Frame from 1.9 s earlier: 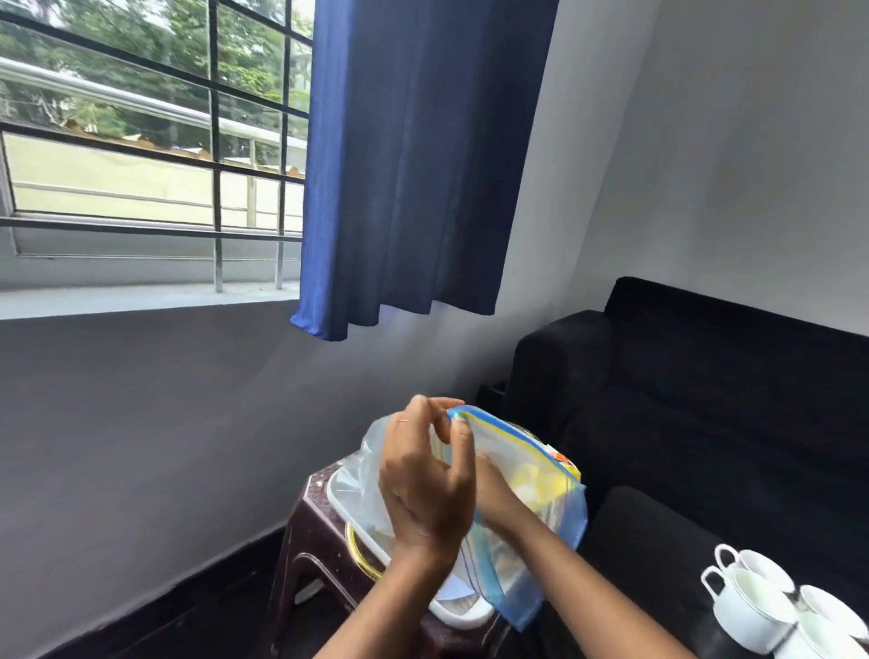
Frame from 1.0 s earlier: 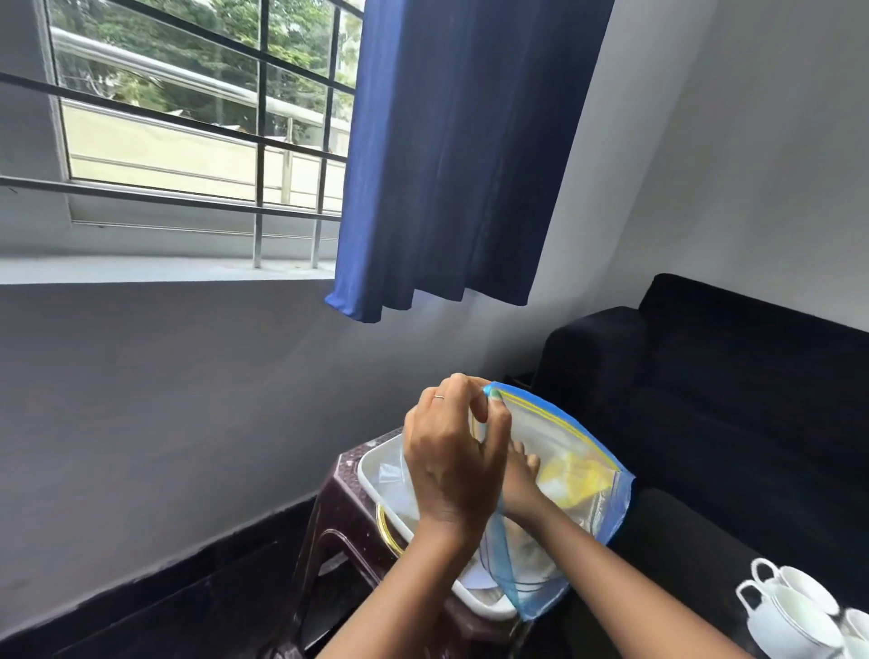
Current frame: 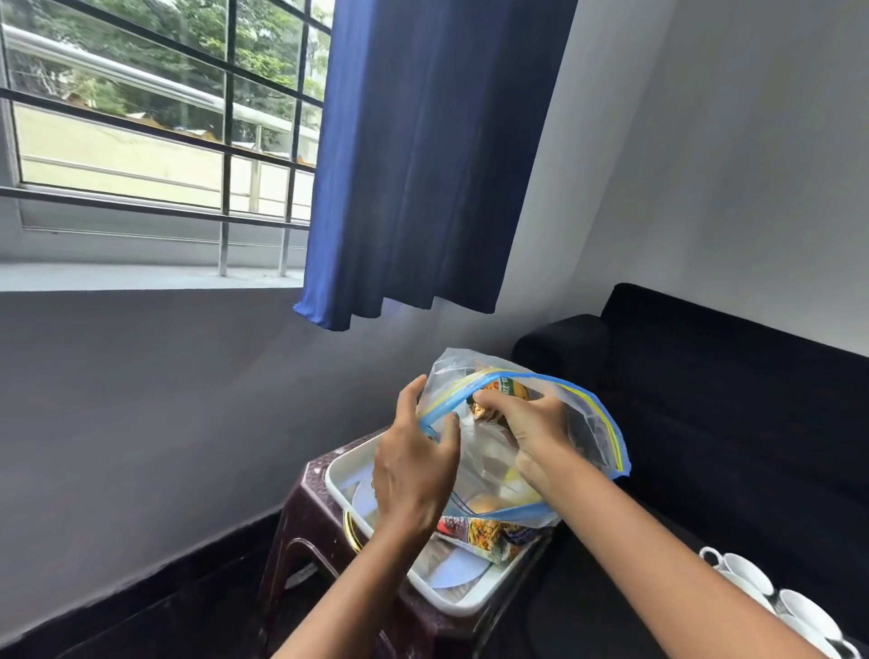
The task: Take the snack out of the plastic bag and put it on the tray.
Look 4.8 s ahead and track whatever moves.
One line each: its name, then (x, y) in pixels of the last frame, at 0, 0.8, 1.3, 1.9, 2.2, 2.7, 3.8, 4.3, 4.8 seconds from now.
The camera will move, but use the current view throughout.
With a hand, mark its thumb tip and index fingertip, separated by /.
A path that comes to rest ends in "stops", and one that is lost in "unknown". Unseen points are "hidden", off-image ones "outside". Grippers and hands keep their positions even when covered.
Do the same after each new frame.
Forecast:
clear zip bag with blue seal: (509, 432) (446, 421) (423, 408) (391, 392) (392, 395) (415, 404) (723, 599) (722, 641) outside
green snack packet: (497, 399) (459, 426) (484, 523) (458, 539) (418, 546) (426, 546) stops
left hand: (449, 412)/(424, 370) (380, 404)/(394, 411) (362, 407)/(380, 400) (308, 397)/(324, 393) (314, 403)/(330, 395) (342, 403)/(358, 388) (535, 512)/(573, 508) (648, 560)/(611, 473) (835, 591)/(768, 562)
right hand: (472, 399)/(496, 392) (454, 417)/(454, 415) (509, 546)/(453, 461) (468, 556)/(419, 482) (449, 542)/(391, 501) (506, 488)/(493, 487) (866, 642)/(850, 604) (827, 632)/(827, 586) outside/(678, 575)

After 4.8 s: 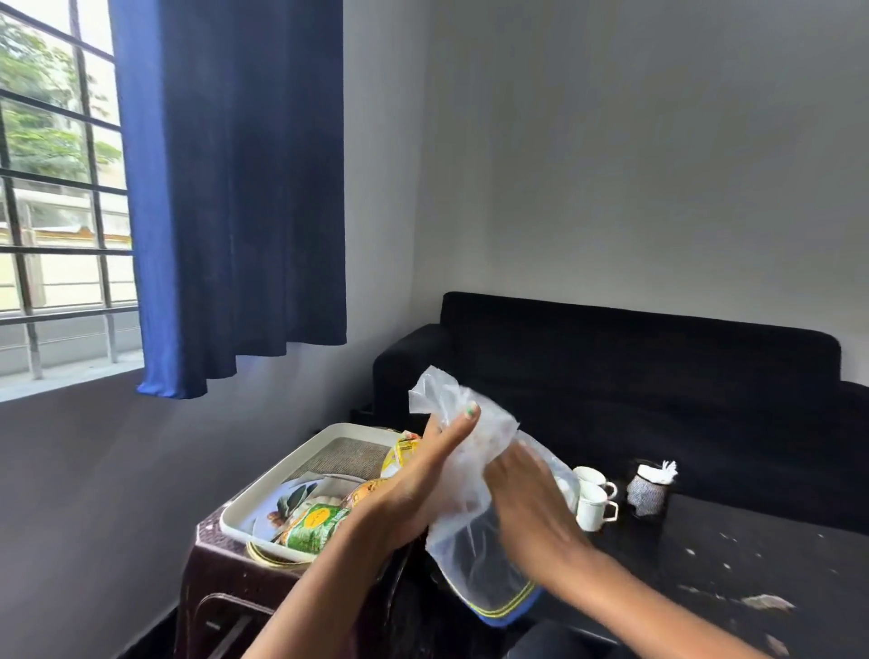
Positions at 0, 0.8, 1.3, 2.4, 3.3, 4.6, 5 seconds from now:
clear zip bag with blue seal: (475, 489) (477, 463) (516, 478) (722, 546) outside outside outside
left hand: (485, 416)/(495, 428) (436, 453)/(414, 425) (500, 519)/(510, 424) (685, 532)/(733, 566) outside outside outside
right hand: (487, 490)/(459, 454) (508, 513)/(470, 584) (510, 447)/(491, 435) (734, 610)/(669, 575) outside outside outside

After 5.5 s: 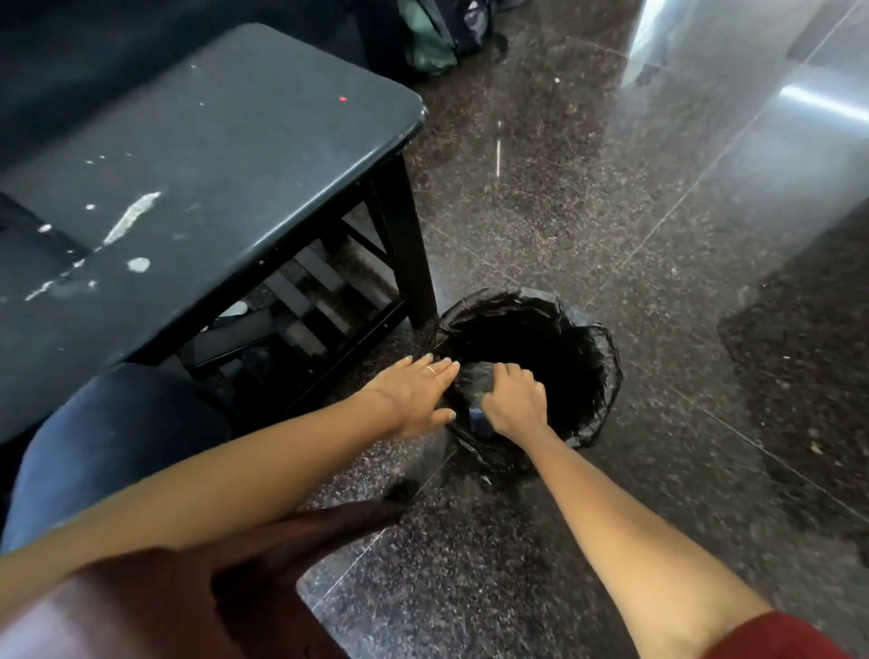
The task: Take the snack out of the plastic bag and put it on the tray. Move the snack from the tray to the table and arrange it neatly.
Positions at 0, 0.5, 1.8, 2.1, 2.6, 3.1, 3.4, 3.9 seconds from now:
clear zip bag with blue seal: (475, 394) (474, 430) hidden hidden hidden hidden hidden hidden
left hand: (457, 408)/(459, 353) (421, 362)/(418, 291) outside unknown
right hand: (485, 394)/(494, 373) (461, 348)/(457, 314) outside outside unknown

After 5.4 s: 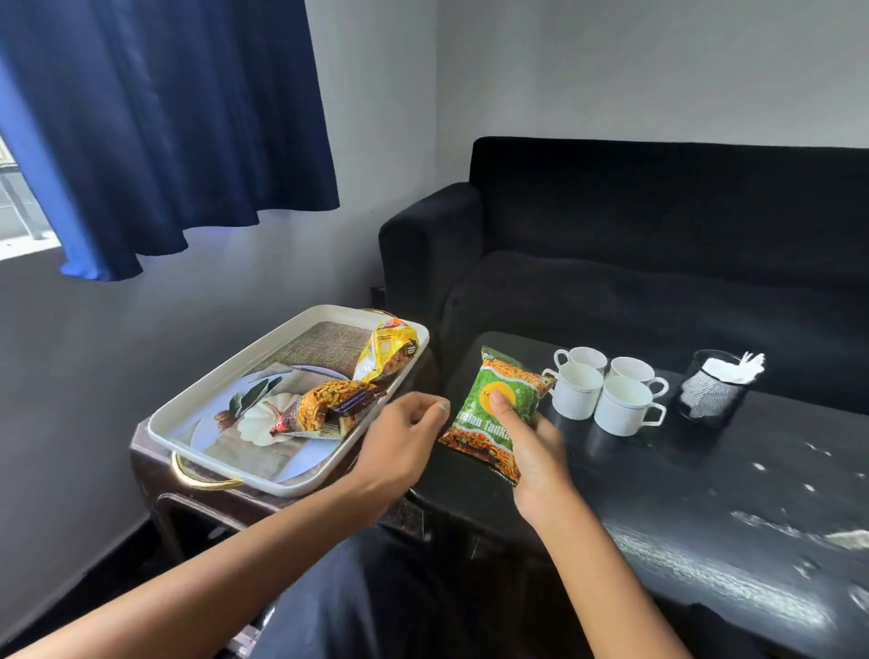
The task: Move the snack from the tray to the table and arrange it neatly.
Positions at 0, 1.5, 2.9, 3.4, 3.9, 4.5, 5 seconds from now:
green snack packet: (494, 413) (538, 445) (531, 423) stops
maroon Mixture snack packet: (329, 406) (329, 406) (329, 406) (329, 406) (333, 393) (381, 359) (545, 386)
left hand: (444, 397)/(454, 405) (522, 497)/(520, 437) (458, 368)/(462, 329) (301, 383)/(260, 384) (307, 389)/(263, 408) (359, 344)/(305, 325) (498, 375)/(504, 362)
right hand: (492, 391)/(496, 396) (519, 479)/(560, 433) (478, 396)/(493, 360) (361, 396)/(372, 367) (343, 400)/(348, 376) (410, 361)/(410, 368) (560, 351)/(528, 356)

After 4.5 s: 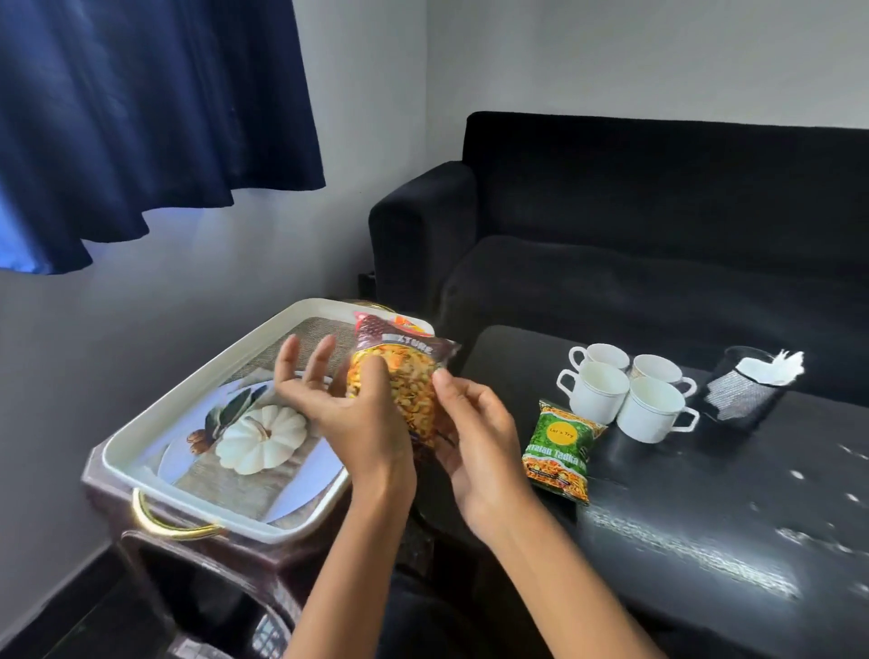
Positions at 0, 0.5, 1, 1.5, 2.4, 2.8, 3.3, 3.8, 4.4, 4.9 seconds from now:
maroon Mixture snack packet: (398, 376) (600, 405) (668, 431) (672, 429) (662, 438) (652, 444) (635, 454) (650, 433) (672, 437) (657, 435)
left hand: (369, 357)/(298, 334) (537, 391)/(546, 377) (632, 440)/(635, 445) (623, 440)/(636, 458) (620, 439)/(618, 458) (612, 454)/(612, 473) (591, 469)/(589, 498) (582, 421)/(602, 443) (606, 428)/(614, 434) (577, 415)/(599, 430)
right hand: (431, 376)/(428, 382) (614, 363)/(566, 365) (674, 400)/(622, 392) (677, 399)/(628, 387) (665, 409)/(623, 393) (649, 419)/(630, 398) (630, 433)/(621, 409) (664, 404)/(616, 394) (676, 414)/(657, 390) (672, 408)/(634, 392)

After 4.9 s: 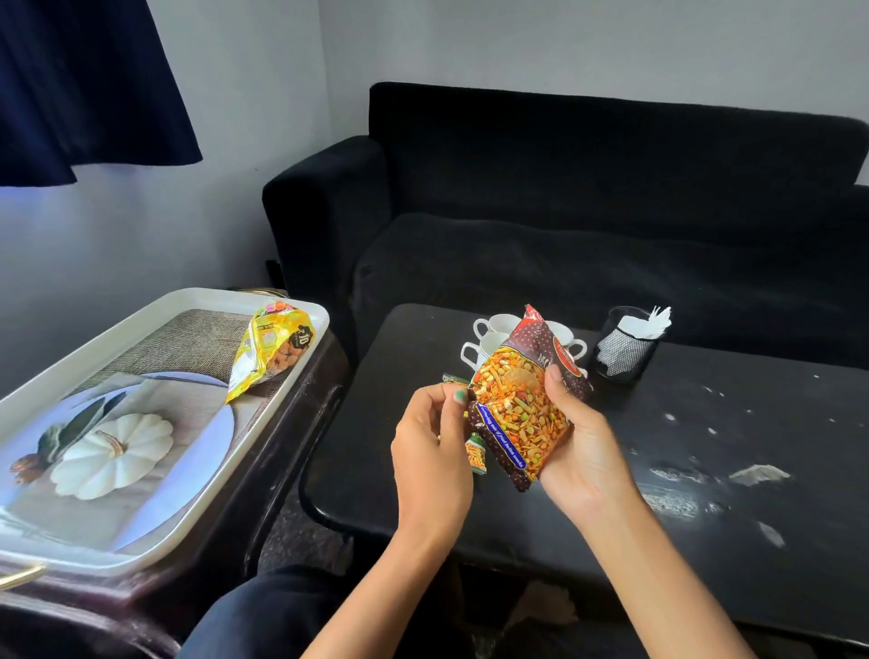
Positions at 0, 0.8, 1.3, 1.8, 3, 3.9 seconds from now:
maroon Mixture snack packet: (523, 398) (466, 437) (491, 433) (524, 475) (536, 447) (528, 437)
left hand: (455, 386)/(477, 399) (394, 375)/(410, 373) (415, 372)/(432, 382) (532, 460)/(504, 393) (482, 429)/(470, 396) (487, 491)/(476, 417)
right hand: (541, 370)/(515, 357) (511, 397)/(498, 393) (542, 376)/(543, 395) (511, 408)/(528, 415) (540, 450)/(555, 435) (513, 463)/(520, 402)

